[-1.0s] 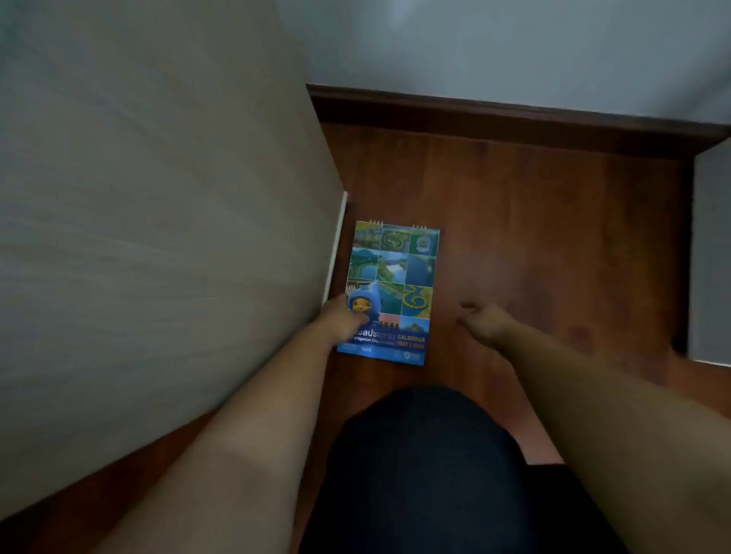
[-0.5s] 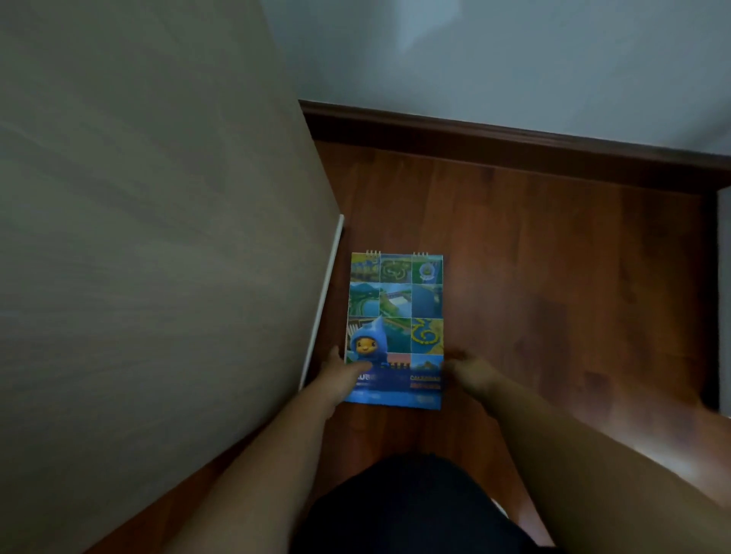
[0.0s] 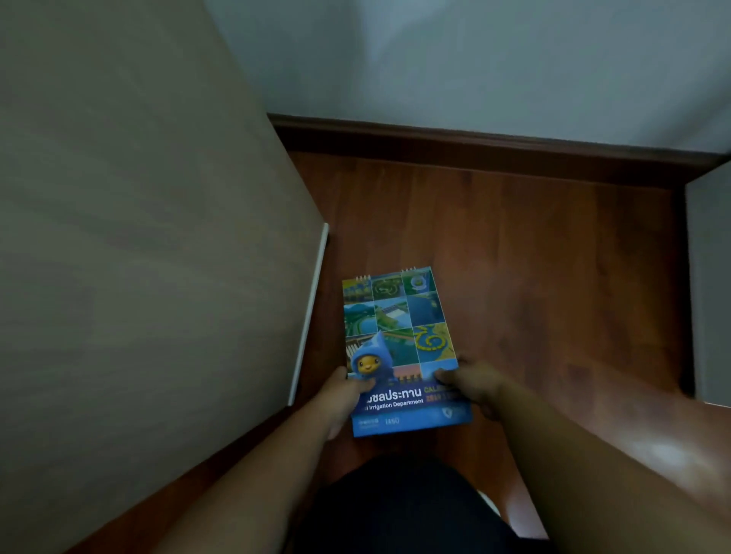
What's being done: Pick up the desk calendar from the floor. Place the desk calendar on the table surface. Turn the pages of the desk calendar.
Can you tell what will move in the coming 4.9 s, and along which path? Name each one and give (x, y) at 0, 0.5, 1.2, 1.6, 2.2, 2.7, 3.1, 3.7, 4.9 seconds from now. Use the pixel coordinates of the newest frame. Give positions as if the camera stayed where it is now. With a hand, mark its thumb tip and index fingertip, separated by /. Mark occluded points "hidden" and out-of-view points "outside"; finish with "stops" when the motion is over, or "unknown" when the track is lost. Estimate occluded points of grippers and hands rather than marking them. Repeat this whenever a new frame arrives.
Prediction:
blue spiral-bound desk calendar: (400, 348) (568, 341) hidden hidden hidden hidden hidden hidden hidden
left hand: (377, 384)/(363, 375) (468, 485)/(403, 381) unknown
right hand: (437, 378)/(442, 374) outside unknown

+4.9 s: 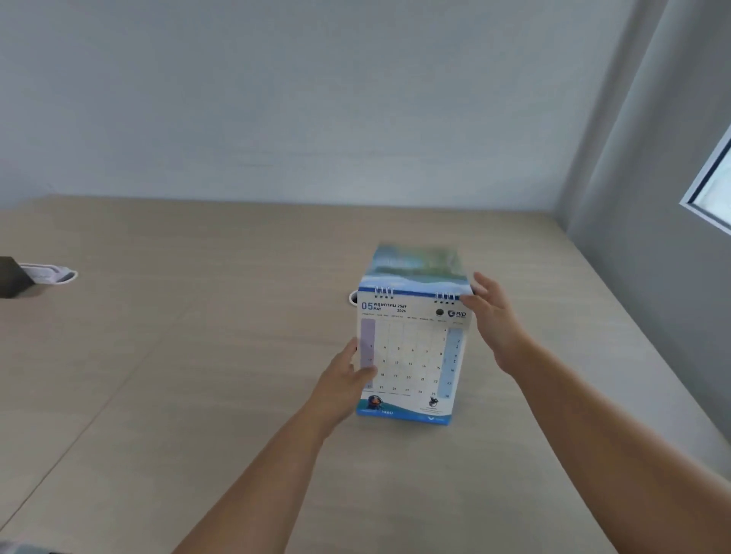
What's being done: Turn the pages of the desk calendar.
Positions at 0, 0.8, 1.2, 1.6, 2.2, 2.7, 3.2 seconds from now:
blue spiral-bound desk calendar: (411, 355) (409, 352) (412, 364) (415, 368) (411, 356) (410, 355) (405, 317)
left hand: (373, 368)/(384, 340) (349, 282)/(386, 310) (361, 287)/(380, 307) (362, 287)/(384, 308) (336, 281)/(390, 310) (353, 283)/(385, 315) (362, 236)/(362, 254)
right hand: (463, 296)/(470, 276) (436, 365)/(442, 333) (453, 359)/(466, 353) (464, 357)/(476, 361) (500, 239)/(467, 228) (473, 290)/(465, 304) (460, 244)/(466, 246)

